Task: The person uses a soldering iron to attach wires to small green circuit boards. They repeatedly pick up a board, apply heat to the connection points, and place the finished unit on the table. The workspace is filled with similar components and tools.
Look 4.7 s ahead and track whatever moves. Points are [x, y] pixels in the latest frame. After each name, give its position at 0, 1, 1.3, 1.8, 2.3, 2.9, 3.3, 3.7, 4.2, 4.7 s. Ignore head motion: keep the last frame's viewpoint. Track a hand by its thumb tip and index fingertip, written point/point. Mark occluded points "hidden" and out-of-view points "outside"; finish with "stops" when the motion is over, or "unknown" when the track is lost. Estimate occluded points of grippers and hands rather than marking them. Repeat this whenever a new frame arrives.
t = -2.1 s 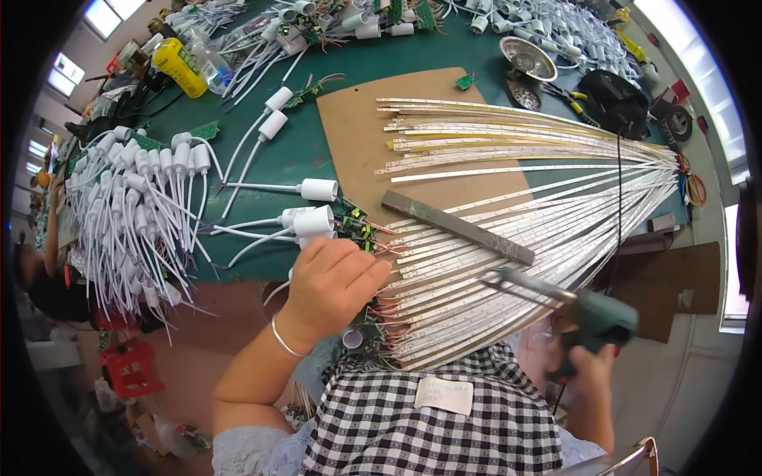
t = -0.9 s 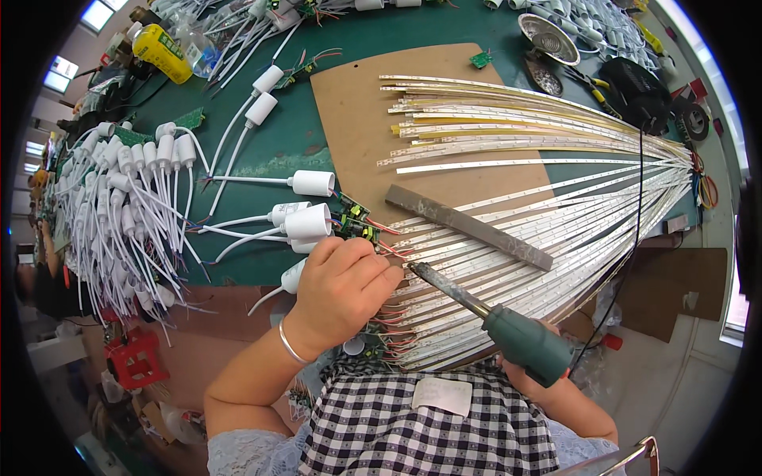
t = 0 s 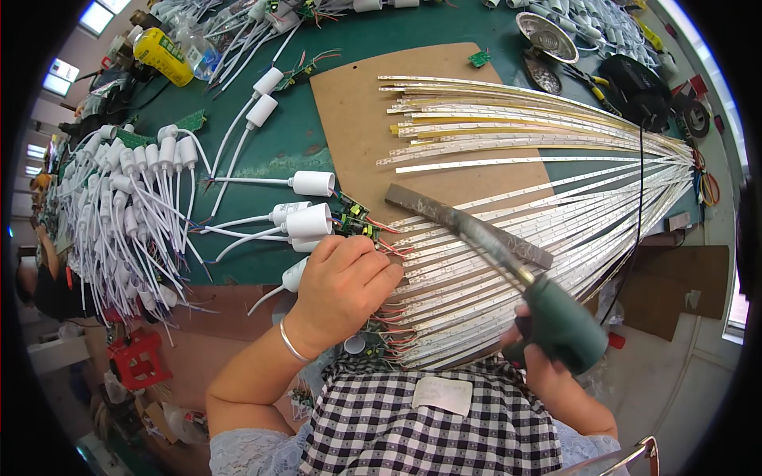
green soldering gun: [554, 319] [479, 253] [478, 252] [528, 272] [574, 291] [517, 330] [526, 329] [538, 328] stops
left hand: [389, 282]/[397, 269] [382, 285]/[391, 269] [385, 276]/[392, 268] [385, 272]/[388, 266] [387, 265]/[388, 264] stops
right hand: [515, 354]/[522, 302] [462, 308]/[472, 212] [462, 305]/[467, 213] unknown

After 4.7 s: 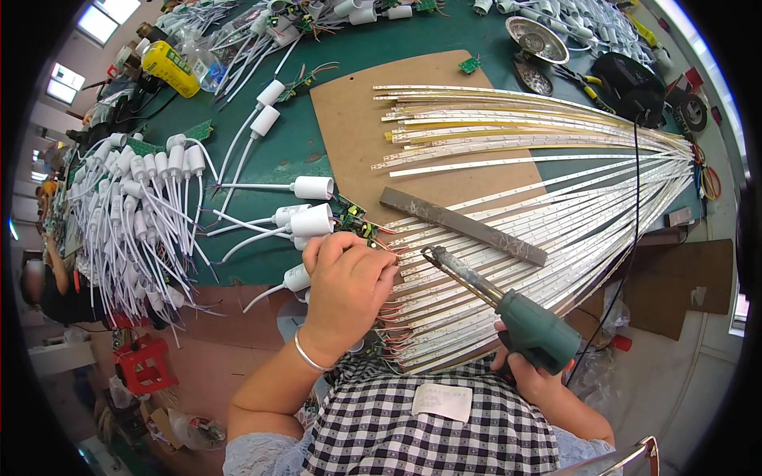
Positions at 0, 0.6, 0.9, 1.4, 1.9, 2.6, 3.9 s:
green soldering gun: [531, 327] [515, 336] [506, 338] [504, 335] [520, 339] [539, 331] [570, 313]
left hand: [389, 269]/[389, 263] [391, 269]/[390, 266] [392, 267]/[390, 266] [392, 266]/[391, 262] [391, 266]/[390, 263] [389, 265]/[391, 264] [325, 69]/[326, 62]
right hand: [504, 359]/[507, 318] [491, 369]/[494, 337] [487, 368]/[488, 338] [486, 364]/[487, 335] [492, 363]/[492, 342] [511, 357]/[509, 316] [536, 340]/[536, 303]

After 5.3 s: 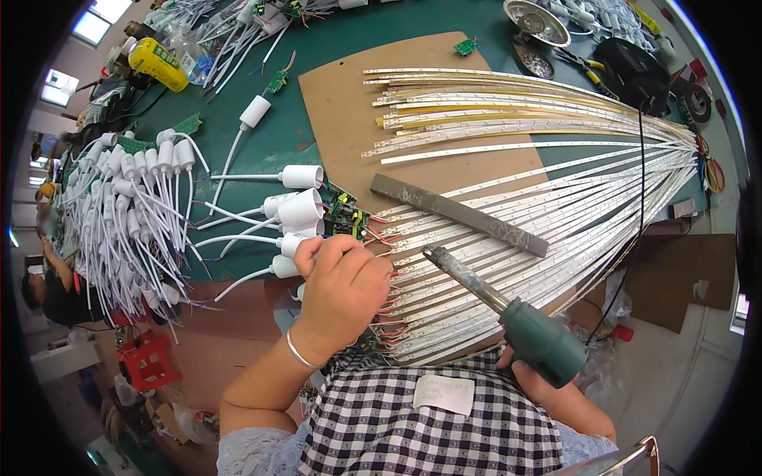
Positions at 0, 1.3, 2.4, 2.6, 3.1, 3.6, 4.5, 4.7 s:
green soldering gun: [535, 337] [512, 332] [530, 335] [534, 333] [535, 332] [529, 337] [512, 337] [522, 339]
right hand: [504, 365]/[505, 327] [490, 368]/[487, 343] [509, 361]/[502, 320] [508, 361]/[504, 318] [505, 362]/[505, 317] [499, 366]/[499, 327] [493, 367]/[488, 345] [495, 370]/[496, 333]

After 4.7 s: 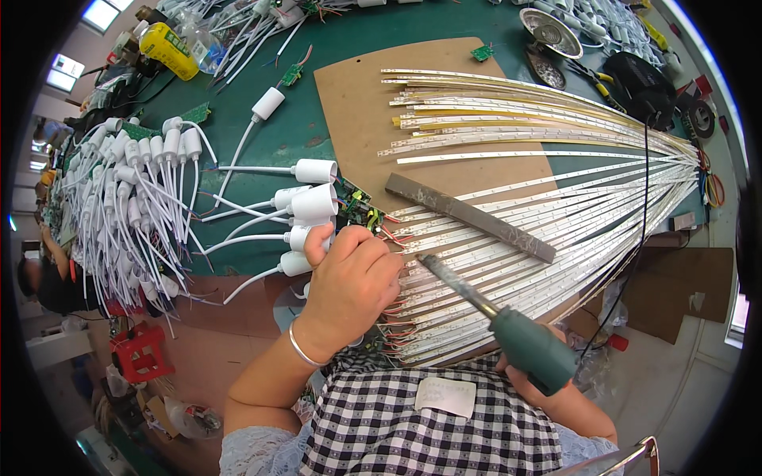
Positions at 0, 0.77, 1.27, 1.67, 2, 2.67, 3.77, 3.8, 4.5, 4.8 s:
green soldering gun: [526, 344] [535, 338] [538, 334] [542, 333] [543, 330] [521, 343] [550, 336] [551, 336] [583, 309] [593, 308]
white lamp socket with cable and circuit board: [299, 239] [296, 238] [297, 232] [294, 229] [293, 237] [297, 238] [294, 234] [295, 234] [299, 233] [316, 233]
left hand: [391, 280]/[397, 266] [388, 272]/[393, 271] [379, 287]/[385, 284] [381, 281]/[383, 278] [394, 265]/[395, 263] [397, 267]/[394, 267] [390, 266]/[391, 267] [390, 265]/[391, 266] [399, 262]/[397, 255] [318, 86]/[302, 73]
right hand: [499, 373]/[501, 337] [502, 365]/[503, 350] [514, 361]/[509, 326] [518, 361]/[512, 325] [518, 361]/[513, 325] [503, 363]/[501, 343] [520, 359]/[518, 322] [521, 360]/[519, 320] [553, 335]/[556, 293] [562, 334]/[560, 293]

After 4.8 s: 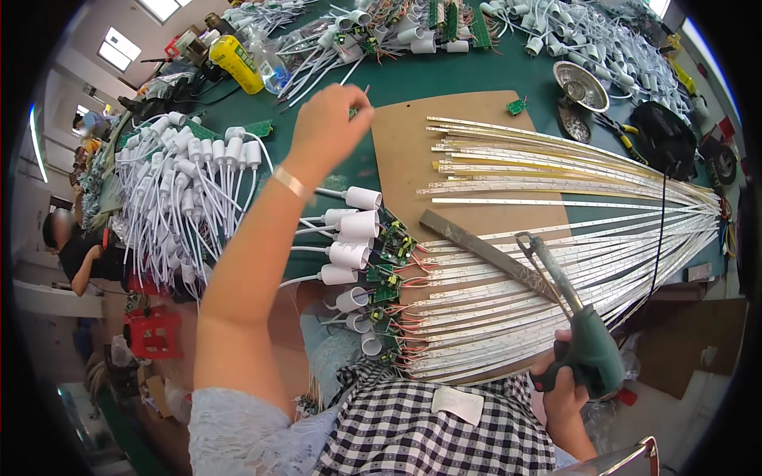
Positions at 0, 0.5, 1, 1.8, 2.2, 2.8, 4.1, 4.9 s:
green soldering gun: [592, 347] [587, 356] [564, 376] [536, 379] [530, 381] [519, 376] [513, 283] [502, 289]
white lamp socket with cable and circuit board: [330, 139] [332, 149] [345, 224] [341, 257] [344, 255] stops
left hand: [373, 124]/[360, 111] [366, 108]/[365, 103] [401, 278]/[406, 269] [410, 306]/[420, 298] [412, 307]/[419, 300] [412, 305]/[419, 298] [414, 304]/[419, 295] [417, 299]/[422, 296]
right hand: [559, 368]/[564, 332] [553, 376]/[563, 338] [531, 396]/[540, 358] [506, 401]/[506, 383] [503, 402]/[507, 371] [492, 400]/[495, 379] [478, 325]/[509, 253] [469, 328]/[502, 253]

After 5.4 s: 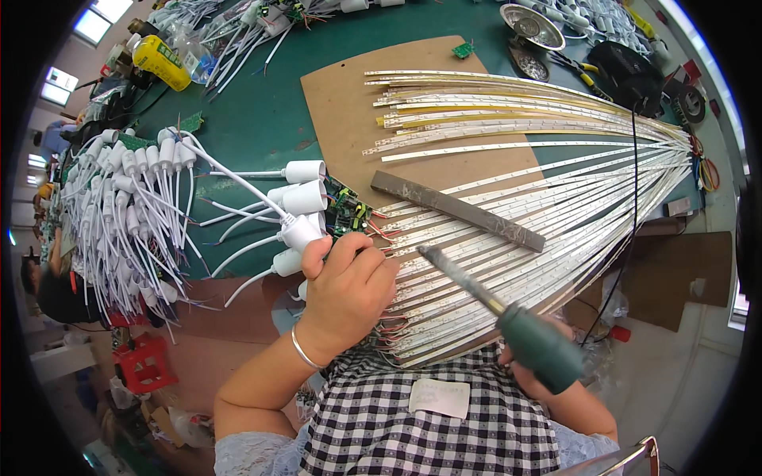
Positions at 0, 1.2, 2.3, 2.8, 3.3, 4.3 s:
green soldering gun: [535, 343] [535, 334] [485, 230] [516, 236] [517, 339] [542, 333]
right hand: [515, 348]/[504, 325] [507, 354]/[505, 320] [453, 276]/[480, 195] [489, 287]/[488, 220] [501, 354]/[495, 330] [513, 351]/[508, 322]

